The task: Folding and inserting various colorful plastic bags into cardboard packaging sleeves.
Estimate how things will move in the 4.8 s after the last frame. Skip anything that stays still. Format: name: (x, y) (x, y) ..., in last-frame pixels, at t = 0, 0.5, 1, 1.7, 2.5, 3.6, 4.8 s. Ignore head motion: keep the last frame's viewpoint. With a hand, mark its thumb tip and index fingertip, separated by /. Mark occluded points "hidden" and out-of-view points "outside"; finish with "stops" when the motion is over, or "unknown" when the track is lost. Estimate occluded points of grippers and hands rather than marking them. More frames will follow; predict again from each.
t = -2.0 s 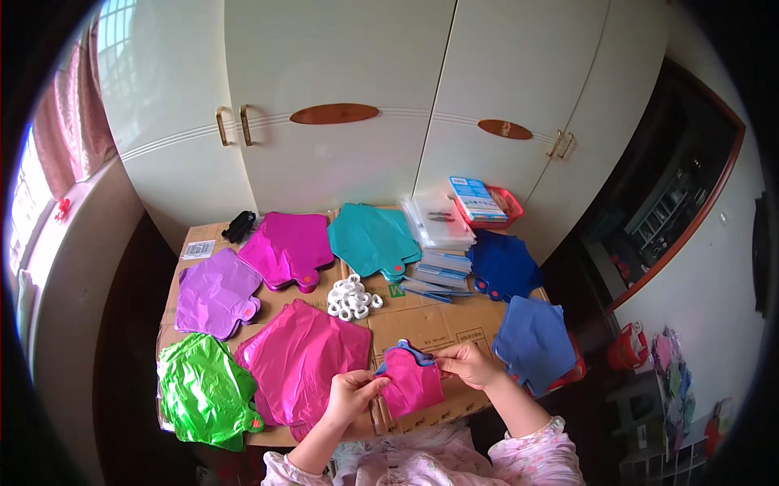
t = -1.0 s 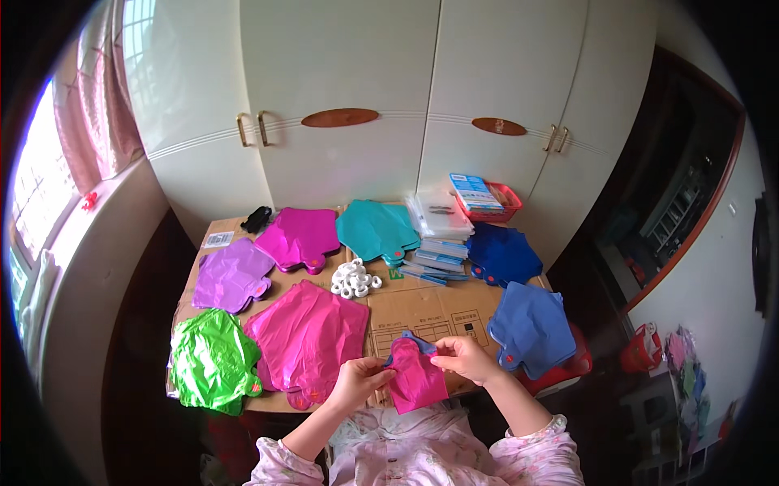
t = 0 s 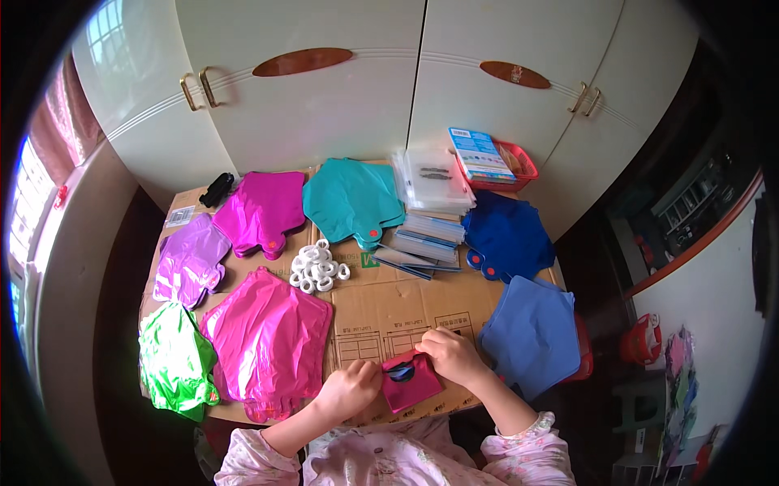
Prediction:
folded pink and blue foil balloon bundle: (410, 380) (413, 378) (402, 385) (400, 384) (404, 387) (400, 378) (403, 399)
cardboard packaging sleeve with blue flap: hidden hidden hidden hidden hidden (404, 265) (392, 300)
left hand: (371, 384)/(371, 379) (375, 385)/(375, 380) (375, 388)/(374, 379) (371, 394)/(376, 372) (407, 418)/(397, 368) (392, 294)/(401, 273) (385, 343)/(387, 337)
right hand: (426, 350)/(422, 350) (428, 346)/(420, 340) (410, 364)/(405, 353) (411, 368)/(410, 359) (415, 379)/(413, 362) (398, 402)/(396, 365) (411, 417)/(403, 383)

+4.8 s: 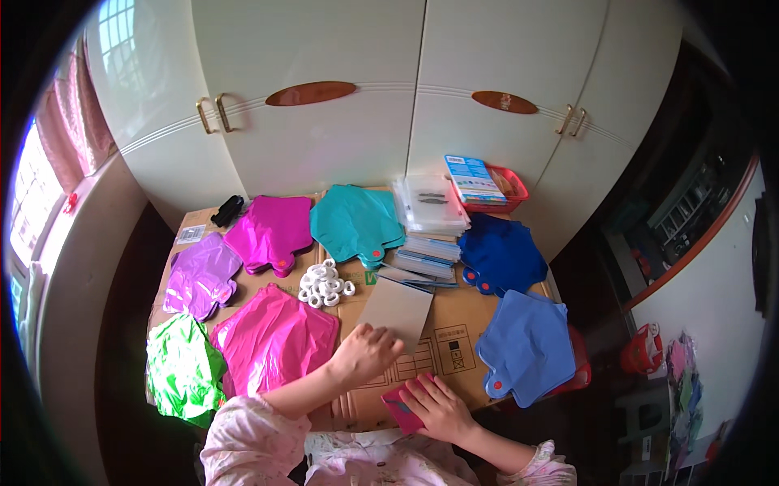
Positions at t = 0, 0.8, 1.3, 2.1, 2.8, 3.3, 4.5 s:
folded pink and blue foil balloon bundle: (405, 407) (389, 376) (389, 369) stops
cardboard packaging sleeve with blue flap: (394, 313) (397, 355) stops
left hand: (388, 354)/(390, 348) (379, 420)/(375, 398) (384, 421)/(382, 396) (388, 419)/(392, 394) (391, 423)/(395, 394) (402, 432)/(406, 392) (405, 432)/(406, 394)
right hand: (413, 425)/(405, 392) (382, 373)/(384, 341) (378, 374)/(387, 339) (376, 369)/(384, 341) (387, 362)/(369, 342) (360, 321)/(349, 313) (399, 344)/(404, 325)

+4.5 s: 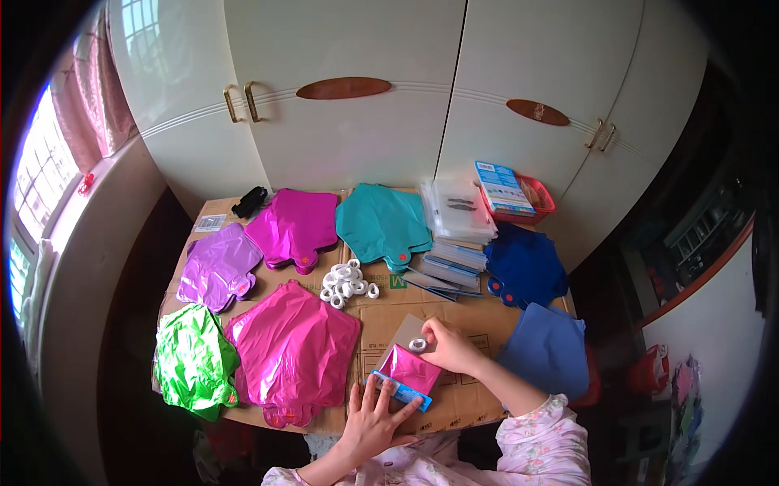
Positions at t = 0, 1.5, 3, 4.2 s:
left hand: (417, 439)/(422, 402) (418, 436)/(422, 400) (396, 403)/(403, 387) (399, 402)/(404, 386)
right hand: (419, 351)/(425, 331) (413, 351)/(418, 342) (433, 260)/(428, 239) (467, 224)/(467, 221)

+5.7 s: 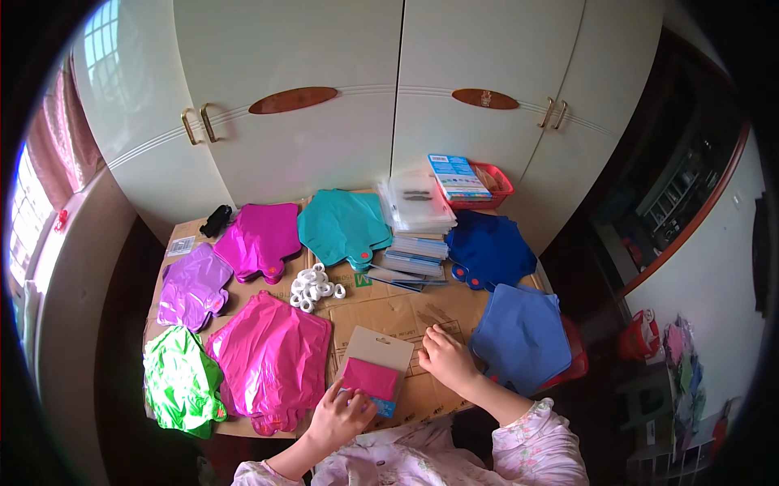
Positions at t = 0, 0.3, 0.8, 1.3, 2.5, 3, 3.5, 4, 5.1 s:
folded pink and blue foil balloon bundle: (370, 380) (370, 381) (384, 392) (385, 381) (383, 369) (385, 364) (388, 366) (393, 368) (394, 353)
cardboard packaging sleeve with blue flap: (374, 368) (373, 370) (386, 381) (386, 372) (389, 360) (390, 354) (393, 357) (396, 358) (396, 336)
clear plastic packaging bag: (436, 330) (437, 331) (414, 338) (411, 336) (409, 325) (394, 344) (393, 352) (397, 357) (394, 334)
left hand: (365, 409)/(364, 406) (363, 411)/(363, 406) (370, 418)/(374, 413) (374, 412)/(378, 404) (381, 399)/(387, 390) (382, 395)/(387, 386) (384, 395)/(386, 389) (383, 400)/(387, 389) (364, 380)/(354, 366)
right hand: (423, 350)/(428, 341) (423, 351)/(426, 344) (414, 352)/(415, 352) (408, 359)/(407, 360) (395, 353)/(396, 354) (401, 353)/(400, 351) (413, 352)/(413, 352) (450, 346)/(425, 328) (421, 374)/(411, 374)

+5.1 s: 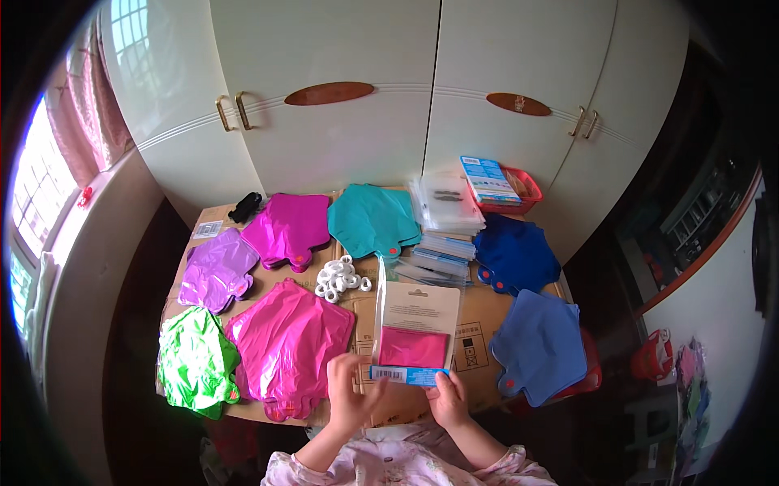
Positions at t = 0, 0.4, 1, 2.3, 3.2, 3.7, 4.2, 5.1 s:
folded pink and blue foil balloon bundle: (413, 350) (407, 354) (407, 349) (398, 353) (387, 386) (389, 386) (411, 364) (402, 364)
cardboard packaging sleeve with blue flap: (416, 333) (410, 337) (408, 333) (400, 339) (397, 373) (399, 373) (414, 355) (405, 356)
clear plastic packaging bag: (416, 330) (410, 334) (408, 330) (400, 336) (397, 372) (399, 372) (414, 355) (405, 356)
left hand: (382, 374)/(373, 359) (371, 369)/(374, 371) (370, 366)/(374, 370) (382, 380)/(382, 373) (370, 409)/(371, 404) (371, 410)/(370, 403) (377, 396)/(375, 370) (377, 401)/(389, 388)
right hand: (438, 373)/(427, 371) (436, 375)/(420, 367) (434, 368)/(420, 367) (422, 376)/(421, 372) (456, 357)/(452, 352) (459, 364)/(451, 357) (447, 337)/(442, 328) (438, 365)/(435, 362)

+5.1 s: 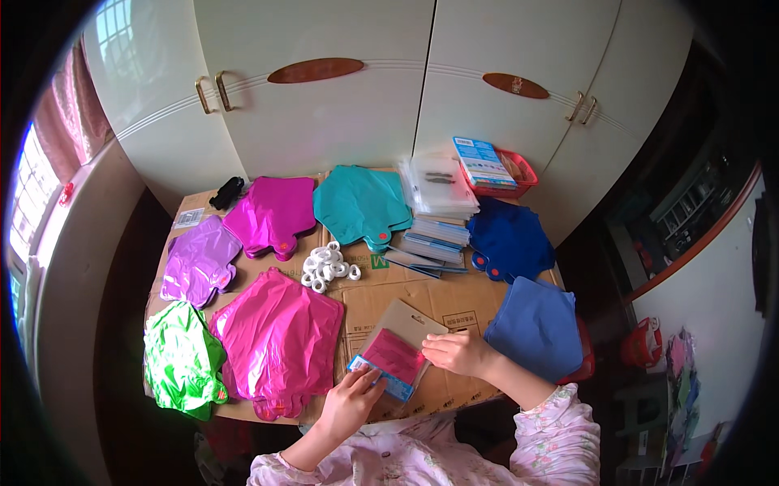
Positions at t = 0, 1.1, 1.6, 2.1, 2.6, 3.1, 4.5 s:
cardboard packaging sleeve with blue flap: (398, 347) (387, 333) stops
clear plastic packaging bag: (398, 347) (387, 333) stops
thin clear plastic straw: hidden hidden hidden (404, 392) (423, 355) (415, 330) (414, 330)
left hand: (370, 396)/(382, 381) (387, 380)/(391, 363) (382, 379)/(380, 369) (384, 382)/(382, 374) (388, 383)/(385, 378) (387, 385)/(383, 381) (414, 395)/(412, 392)
right hand: (432, 356)/(429, 352) (444, 252)/(446, 253) (445, 255)/(449, 253) (414, 417)/(410, 412) (423, 389)/(423, 380) (421, 377)/(417, 355) (431, 376)/(417, 361)

